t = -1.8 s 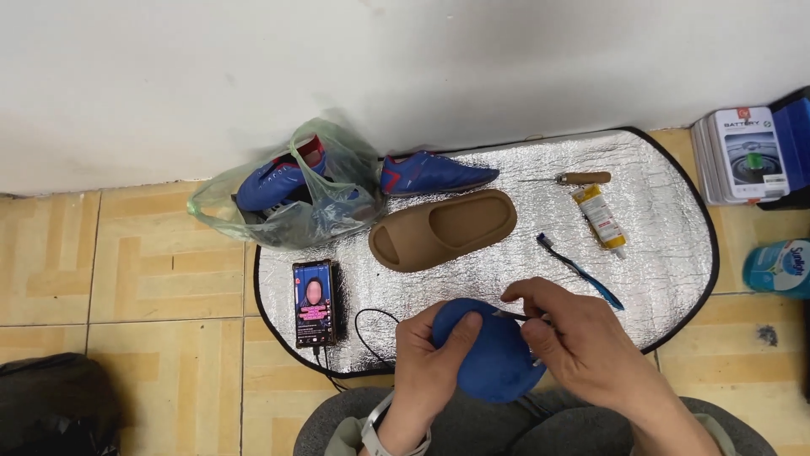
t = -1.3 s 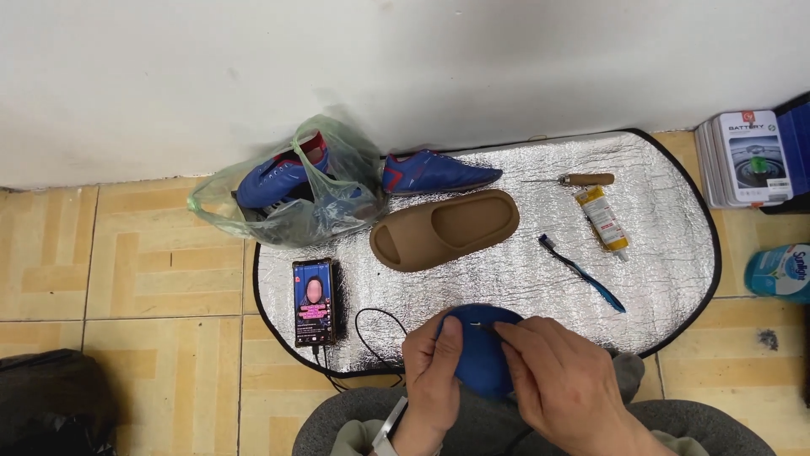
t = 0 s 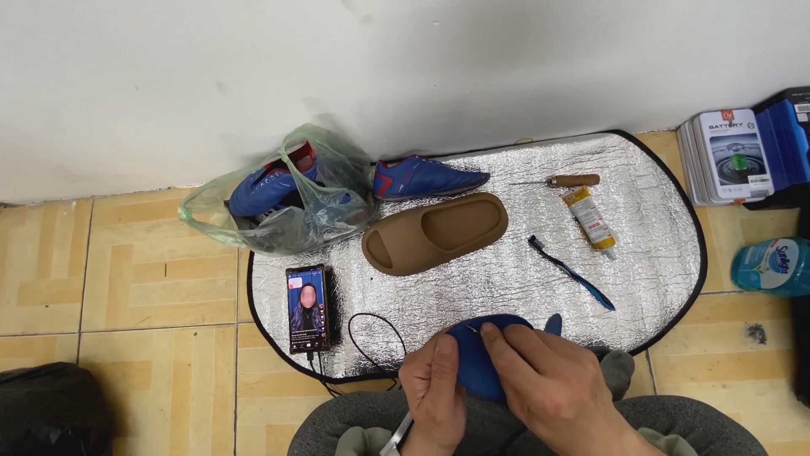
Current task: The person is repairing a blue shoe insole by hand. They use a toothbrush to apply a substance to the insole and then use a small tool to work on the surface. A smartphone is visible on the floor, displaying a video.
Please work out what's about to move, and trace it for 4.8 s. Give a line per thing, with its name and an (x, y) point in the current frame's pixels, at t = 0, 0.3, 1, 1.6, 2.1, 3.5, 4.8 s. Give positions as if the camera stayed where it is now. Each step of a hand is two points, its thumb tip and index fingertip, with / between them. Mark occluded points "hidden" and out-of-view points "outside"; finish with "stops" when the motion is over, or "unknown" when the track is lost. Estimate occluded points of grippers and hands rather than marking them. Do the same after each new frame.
blue shoe insole: (478, 355) (477, 351) (477, 348) (495, 324) (510, 312) (516, 315) (517, 319)
left hand: (447, 343)/(468, 375) (449, 340)/(470, 372) (447, 343)/(468, 374) (450, 341)/(482, 348) (449, 348)/(481, 360) (446, 355)/(481, 363) (446, 362)/(480, 355)

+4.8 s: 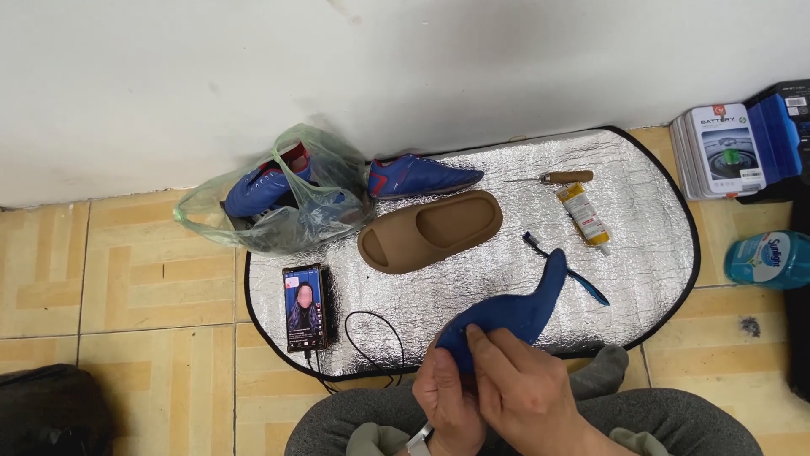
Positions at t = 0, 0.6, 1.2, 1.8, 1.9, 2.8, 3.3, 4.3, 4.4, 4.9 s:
blue shoe insole: (509, 314) (509, 315) (511, 316) (509, 314) (509, 315) (509, 312) (510, 310) (490, 321) (486, 325) (484, 331)
small black metal-tipped tool: (466, 333) (469, 332) (470, 333) (468, 330) (463, 336) (464, 329) (469, 324) (496, 305) (509, 317) (512, 324)
left hand: (439, 358)/(473, 351) (446, 362)/(478, 348) (445, 359)/(471, 328) (446, 360)/(473, 333) (446, 357)/(478, 340) (448, 351)/(478, 336) (450, 349)/(474, 323) (470, 334)/(476, 296) (473, 337)/(476, 298) (463, 337)/(478, 313)
right hand: (483, 357)/(467, 330) (491, 362)/(474, 332) (494, 363)/(474, 331) (489, 363)/(471, 334) (486, 363)/(469, 336) (486, 360)/(470, 329) (491, 354)/(472, 325) (506, 328)/(502, 305) (504, 343)/(491, 316) (506, 348)/(486, 314)

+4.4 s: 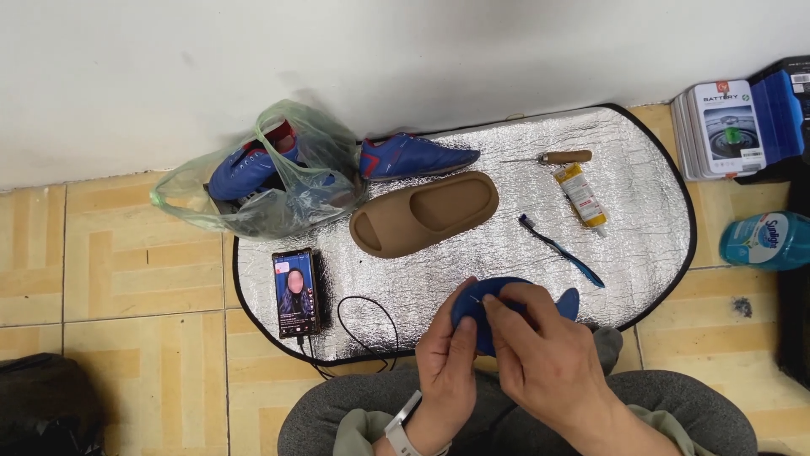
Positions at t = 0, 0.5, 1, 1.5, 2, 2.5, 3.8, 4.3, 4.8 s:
blue shoe insole: (482, 312) (481, 317) (480, 320) (478, 322) stops
small black metal-tipped tool: (506, 303) (509, 310) (513, 312) (511, 312) stops
left hand: (469, 324)/(472, 284) (458, 324)/(474, 299) (454, 330)/(473, 306) (454, 327)/(470, 304) (452, 325)/(475, 309) (452, 329)/(472, 306) (453, 330)/(472, 304) (451, 330)/(477, 314) (451, 330)/(477, 314)

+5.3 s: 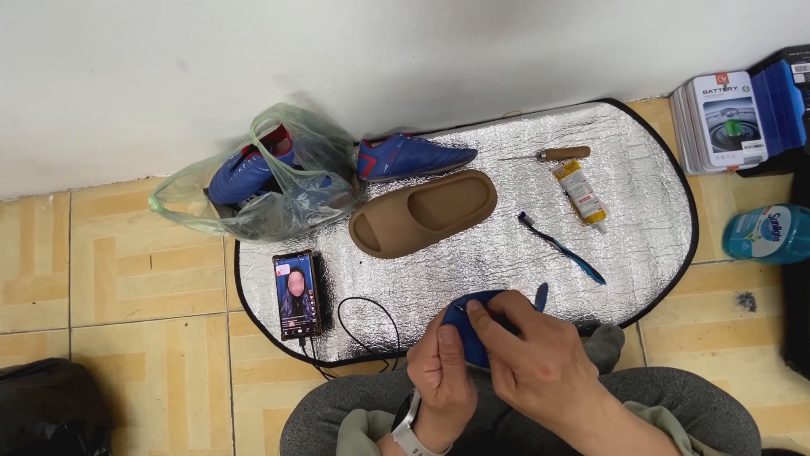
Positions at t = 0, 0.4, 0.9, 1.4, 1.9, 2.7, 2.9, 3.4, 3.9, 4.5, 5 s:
blue shoe insole: (471, 328) (472, 328) (498, 298) (491, 295) (494, 293) (491, 293) (498, 296) (492, 292) (490, 291) (485, 293) (476, 316)

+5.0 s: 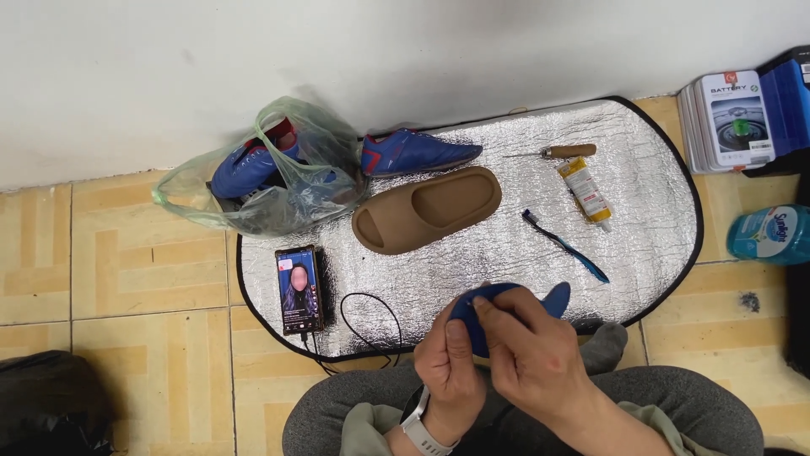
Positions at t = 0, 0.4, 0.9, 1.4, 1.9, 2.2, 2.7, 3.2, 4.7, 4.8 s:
blue shoe insole: (477, 317) (491, 328) (501, 349) (506, 355) (506, 356) (501, 345) (501, 297) (509, 286) stops
small black metal-tipped tool: (496, 308) (523, 295) (516, 288) (525, 272) (506, 305) (548, 301) (542, 272) (554, 262) stops
left hand: (458, 325)/(471, 298) (461, 320)/(477, 297) (463, 318)/(485, 313) (471, 322)/(486, 309) (472, 320)/(488, 310) (466, 316)/(484, 301) (303, 237)/(309, 222) (320, 281)/(273, 282) stops
right hand: (491, 328)/(475, 306) (520, 293)/(511, 279) (530, 302)/(522, 298) (543, 287)/(535, 283) (526, 325)/(513, 315) (537, 305)/(521, 293) (525, 280)/(516, 280) (535, 273)/(527, 265) stops

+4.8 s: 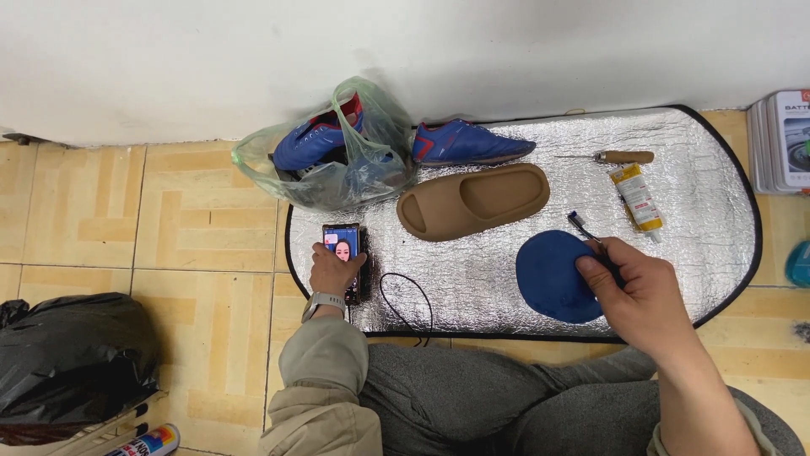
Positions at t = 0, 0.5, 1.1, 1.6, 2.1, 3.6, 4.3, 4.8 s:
blue shoe insole: (557, 276) (557, 275) (557, 271) (534, 313) (522, 314) (519, 332) (518, 339) (521, 339)
small black metal-tipped tool: (605, 260) (608, 260) (607, 255) (583, 288) (524, 269) (550, 295) stops
left hand: (363, 256)/(325, 254) (350, 246)/(294, 240) (431, 453)/(432, 455) (517, 284)/(499, 247) (511, 294)/(511, 278) (506, 300)/(518, 286) stops
right hand: (585, 267)/(578, 259) (587, 265)/(578, 257) (585, 261)/(577, 252) (559, 292)/(546, 287) (536, 290)/(534, 271) (541, 317)/(527, 292) (540, 312)/(526, 290) (541, 314)/(530, 296)

